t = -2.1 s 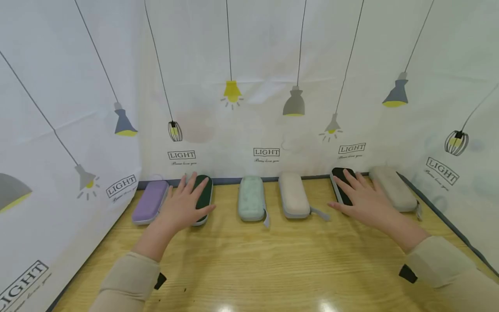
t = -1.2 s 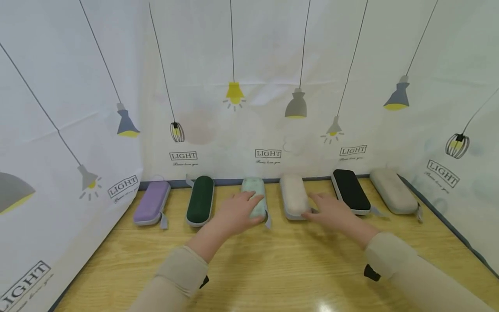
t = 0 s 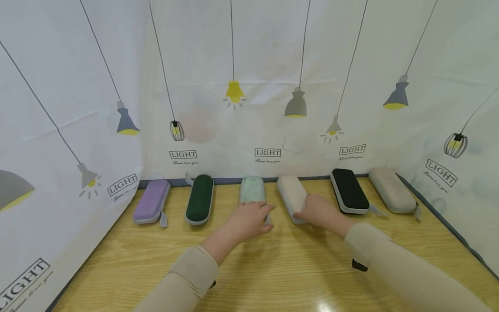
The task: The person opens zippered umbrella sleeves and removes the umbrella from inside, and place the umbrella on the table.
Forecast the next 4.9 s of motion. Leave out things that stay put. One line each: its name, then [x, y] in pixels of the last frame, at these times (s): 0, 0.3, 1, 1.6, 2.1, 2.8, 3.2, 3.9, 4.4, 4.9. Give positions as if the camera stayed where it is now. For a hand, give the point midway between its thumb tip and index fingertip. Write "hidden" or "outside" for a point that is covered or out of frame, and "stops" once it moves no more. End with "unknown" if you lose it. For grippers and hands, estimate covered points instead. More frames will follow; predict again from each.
cream zippered umbrella case: [295, 199] [297, 204] [302, 218] [302, 231] [301, 238] [301, 237] [296, 239] [296, 239] [296, 234] [296, 228]
left hand: [273, 213] [273, 214] [274, 220] [276, 226] [277, 230] [276, 233] [272, 232] stops
right hand: [299, 209] [304, 212] [314, 219] [316, 227] [311, 232] [323, 222] [315, 224] [317, 225] [327, 230] [331, 224]

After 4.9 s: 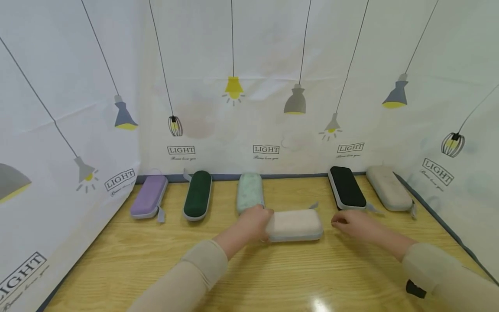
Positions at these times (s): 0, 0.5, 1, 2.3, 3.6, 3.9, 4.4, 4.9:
cream zippered umbrella case: [293, 224] [295, 228] [294, 227] [294, 223] [300, 225] [301, 223] [305, 224] [309, 224]
left hand: [270, 226] [270, 225] [270, 225] [278, 227] [289, 233] [290, 232] [296, 228] [303, 213]
right hand: [328, 221] [319, 223] [319, 222] [310, 228] [309, 250] [308, 253] [321, 251] [331, 245]

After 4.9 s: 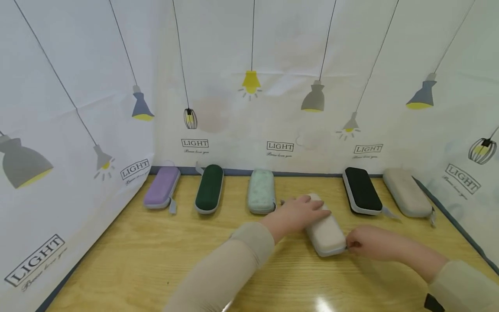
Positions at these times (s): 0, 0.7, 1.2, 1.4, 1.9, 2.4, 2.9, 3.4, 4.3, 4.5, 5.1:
cream zippered umbrella case: [322, 225] [325, 230] [322, 230] [319, 231] [316, 228] [313, 226] [309, 221] [308, 219] [308, 214] stops
left hand: [316, 213] [306, 209] [297, 218] [295, 221] [292, 222] [289, 223] [286, 221] [289, 220] [296, 221] [297, 215] [293, 211]
right hand: [345, 247] [356, 238] [353, 230] [350, 228] [347, 227] [344, 231] [333, 232] [313, 236] [316, 226] [318, 223] [312, 209]

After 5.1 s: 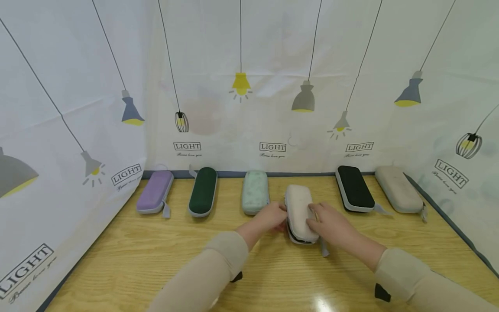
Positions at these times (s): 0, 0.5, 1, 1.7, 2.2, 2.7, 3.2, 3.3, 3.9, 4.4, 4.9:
cream zippered umbrella case: [301, 214] [300, 213] [302, 214] [306, 216] [307, 215] [309, 214] [306, 210] [305, 209] [297, 209] [289, 205] [289, 205]
folded cream and black umbrella: hidden hidden [297, 216] [297, 216] [300, 215] [300, 214] [299, 207] [299, 204] [315, 180] [327, 192] [324, 203]
left hand: [287, 211] [285, 220] [284, 223] [284, 224] [286, 224] [287, 223] [286, 216] [284, 214] [277, 205] [272, 202] [271, 202]
right hand: [306, 209] [290, 223] [298, 223] [303, 211] [297, 210] [295, 206] [298, 201] [299, 198] [317, 178] [326, 189] [321, 197]

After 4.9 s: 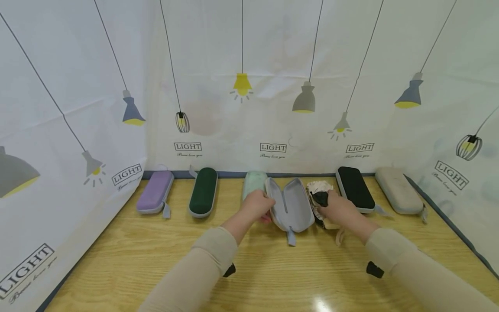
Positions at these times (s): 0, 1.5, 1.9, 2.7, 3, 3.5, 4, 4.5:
cream zippered umbrella case: [289, 205] [288, 191] stops
folded cream and black umbrella: [324, 204] [320, 189] stops
black zippered umbrella case: [356, 189] [356, 189] [356, 189] [356, 189] [354, 189] [360, 199] [370, 214] [376, 225]
left hand: [272, 202] [268, 191] [267, 185] [284, 194] [288, 199] [293, 206] [297, 212] [295, 215]
right hand: [321, 198] [321, 196] [323, 193] [349, 189] [350, 192] [362, 205] [377, 217] [384, 226]

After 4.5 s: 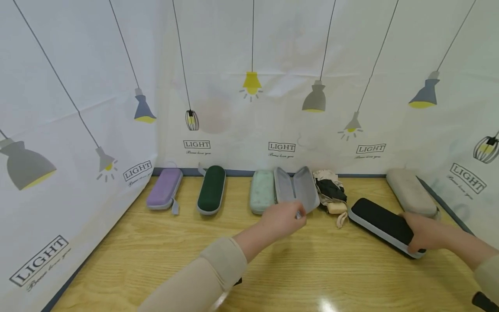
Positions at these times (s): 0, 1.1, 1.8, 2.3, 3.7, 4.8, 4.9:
black zippered umbrella case: [387, 227] [347, 243] [309, 242] [289, 240] [286, 241] stops
left hand: [304, 215] [314, 235] [288, 240] [270, 236] [261, 237] stops
right hand: [395, 229] [356, 241] [318, 236] [301, 234] [308, 222] [312, 225] [313, 226]

